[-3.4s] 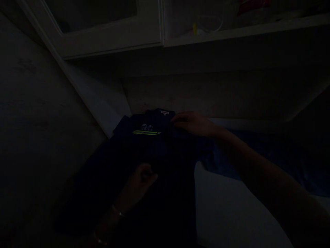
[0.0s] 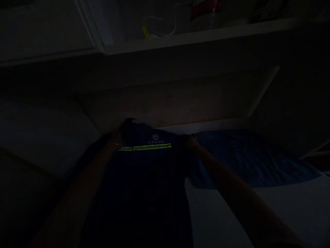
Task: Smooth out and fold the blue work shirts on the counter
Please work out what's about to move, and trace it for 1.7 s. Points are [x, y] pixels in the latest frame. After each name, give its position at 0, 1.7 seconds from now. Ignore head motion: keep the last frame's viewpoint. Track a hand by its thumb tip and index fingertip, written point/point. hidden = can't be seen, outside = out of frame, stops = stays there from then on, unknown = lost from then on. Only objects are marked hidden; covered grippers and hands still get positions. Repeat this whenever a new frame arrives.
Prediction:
blue short-sleeved work shirt: [247, 160] [239, 162]
left hand: [129, 140]/[124, 131] [182, 218]/[186, 201]
right hand: [188, 141]/[187, 134] [220, 131]/[216, 131]

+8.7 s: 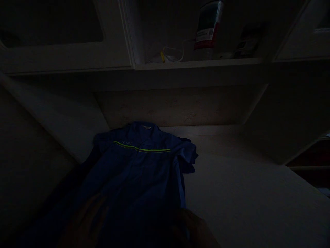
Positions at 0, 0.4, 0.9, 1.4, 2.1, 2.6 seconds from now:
left hand: [103, 211]/[109, 194] [131, 205]/[133, 190] [132, 203]/[132, 192] stops
right hand: [172, 231]/[168, 221] [164, 228]/[157, 208] [168, 219]/[160, 203] [169, 219]/[163, 197] stops

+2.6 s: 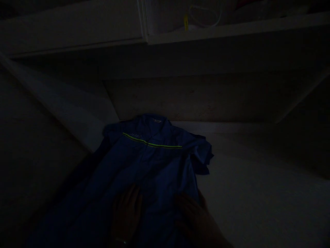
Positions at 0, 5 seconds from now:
blue short-sleeved work shirt: [142, 183] [202, 193]
left hand: [139, 198]/[140, 188] [151, 139]/[152, 136]
right hand: [179, 222]/[172, 200] [236, 233]/[224, 215]

